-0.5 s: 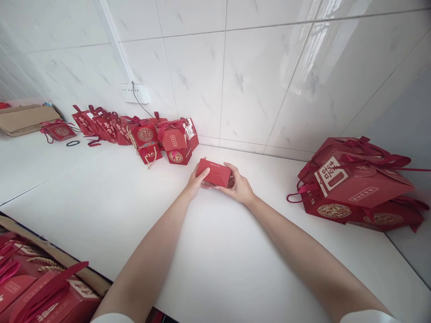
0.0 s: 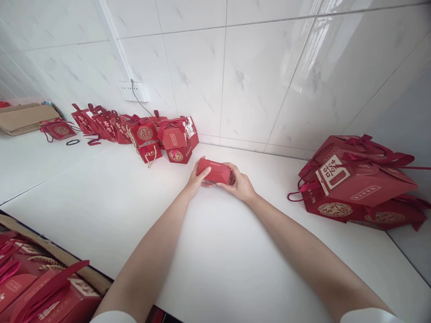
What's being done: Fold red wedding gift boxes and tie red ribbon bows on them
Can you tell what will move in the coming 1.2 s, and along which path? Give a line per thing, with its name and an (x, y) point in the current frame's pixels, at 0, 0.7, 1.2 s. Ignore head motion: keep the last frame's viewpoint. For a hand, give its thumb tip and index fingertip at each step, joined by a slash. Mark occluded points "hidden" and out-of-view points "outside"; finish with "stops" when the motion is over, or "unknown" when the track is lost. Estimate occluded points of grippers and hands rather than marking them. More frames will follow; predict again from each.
red gift box with white picture panel and gold clip: (214, 172) (212, 163) (194, 176)
left hand: (211, 167)/(205, 158) (193, 161)/(196, 155) (189, 192)/(182, 178)
right hand: (219, 185)/(223, 165) (226, 178)/(219, 172) (232, 175)/(230, 177)

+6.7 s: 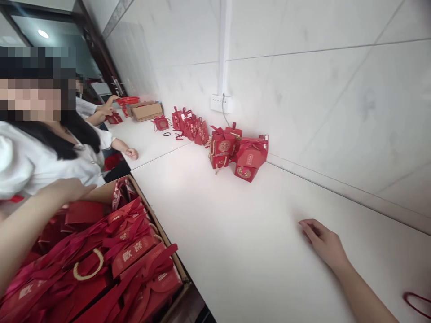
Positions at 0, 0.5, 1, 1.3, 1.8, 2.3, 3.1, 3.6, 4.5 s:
red gift box with couple picture, flower and loop handle: (264, 144) (264, 144) (270, 137) (273, 145) (323, 221) (313, 210) (310, 201) (312, 202) (302, 193)
red hexagonal gift box with gold rope handle: (220, 161) (220, 161) (220, 161) (220, 161) (220, 161) (220, 161) (220, 161) (220, 161) (227, 150)
right hand: (303, 226)/(303, 227) (305, 219)/(301, 224) (306, 214)/(301, 219) (306, 214)/(302, 220) (396, 196)/(374, 189) (343, 218)/(330, 203) (338, 208)/(326, 200) (339, 212)/(324, 202) (322, 212)/(322, 203)

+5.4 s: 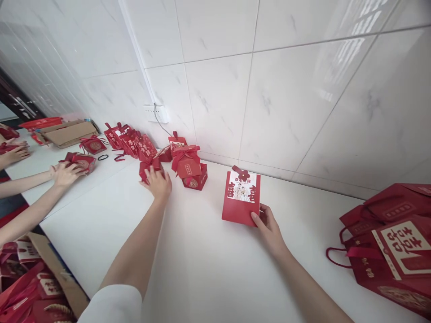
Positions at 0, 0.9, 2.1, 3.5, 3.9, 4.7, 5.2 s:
red gift box with couple picture, flower and loop handle: (241, 197) (242, 195) (222, 223) (204, 247) (211, 250) (207, 259) (205, 254)
red hexagonal gift box with gold emblem and ribbon bow: (195, 179) (194, 176) (222, 179) (256, 187) (292, 211) (148, 178) (122, 183)
small red square gift box with ribbon bow: (187, 162) (185, 161) (214, 160) (244, 163) (312, 189) stops
left hand: (165, 172)/(164, 172) (200, 184)/(181, 174) (224, 188)/(213, 172) (251, 197)/(243, 174) (276, 229)/(275, 197) (156, 183)/(131, 187) (197, 170)/(192, 158)
right hand: (254, 211)/(255, 205) (254, 211)/(254, 205) (240, 240)/(238, 226) (226, 261)/(225, 247) (230, 260)/(229, 246) (225, 271)/(223, 252) (223, 268)/(225, 250)

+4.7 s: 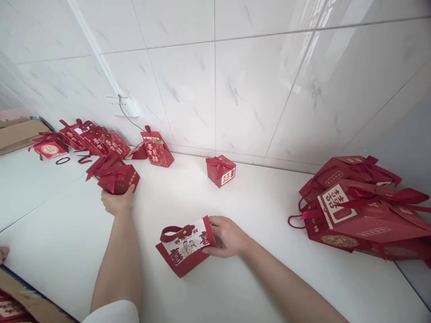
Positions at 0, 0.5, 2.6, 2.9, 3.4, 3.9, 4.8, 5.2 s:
red gift box with couple picture, flower and loop handle: (187, 247) (184, 243) (222, 187) (221, 186) (223, 185) (224, 184) (224, 196) (226, 183)
red hexagonal gift box with gold emblem and ribbon bow: (119, 179) (87, 187) (87, 187) hidden hidden hidden hidden hidden
red floral gift box with gold lettering and gold clip: (157, 150) (157, 147) (137, 156) stops
left hand: (131, 184)/(100, 191) (173, 166)/(168, 154) (208, 188)/(214, 182) (205, 186)/(213, 183) (208, 184)/(214, 181) (211, 188)/(212, 179) (214, 188)/(210, 177) (215, 185)/(216, 176)
right hand: (203, 254)/(201, 238) (202, 252)/(203, 236) (237, 192)/(234, 194) (238, 191)/(233, 191) (239, 190)/(233, 188) (240, 191)/(242, 179) (239, 195)/(238, 181) (239, 190)/(241, 178)

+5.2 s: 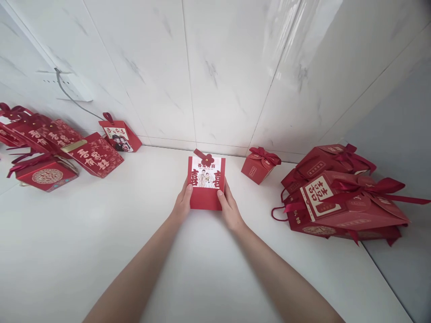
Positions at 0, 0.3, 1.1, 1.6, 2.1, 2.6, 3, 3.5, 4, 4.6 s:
red gift box with couple picture, flower and loop handle: (206, 182) (206, 180) (210, 182) (209, 179) (203, 182) (205, 183) (203, 176) (197, 178) (209, 174) (209, 170)
right hand: (221, 190)/(223, 176) (224, 188)/(223, 176) (232, 185)/(224, 177) (225, 191)/(228, 178) (213, 199)/(220, 178) (214, 198)/(216, 178) (207, 205)/(208, 185) (208, 205)/(225, 178) (220, 194)/(224, 177) (207, 203)/(231, 175)

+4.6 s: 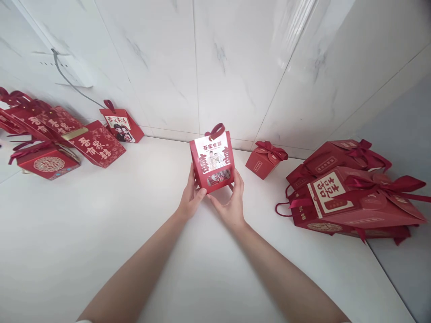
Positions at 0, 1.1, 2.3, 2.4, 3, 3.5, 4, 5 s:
red gift box with couple picture, flower and loop handle: (213, 161) (208, 170) (211, 177) (211, 176) (210, 176) (207, 189) (206, 206) (213, 209)
left hand: (205, 185)/(197, 163) (189, 177)/(197, 170) (196, 181)/(201, 173) (195, 180)/(202, 173) (195, 180)/(202, 172) (188, 181)/(185, 167) (209, 191)/(210, 189) (213, 187)/(214, 195)
right hand: (210, 196)/(236, 168) (224, 186)/(228, 169) (229, 181)/(225, 185) (229, 180)/(225, 186) (227, 182)/(222, 184) (230, 186)/(231, 174) (224, 189)/(211, 184) (220, 194)/(214, 189)

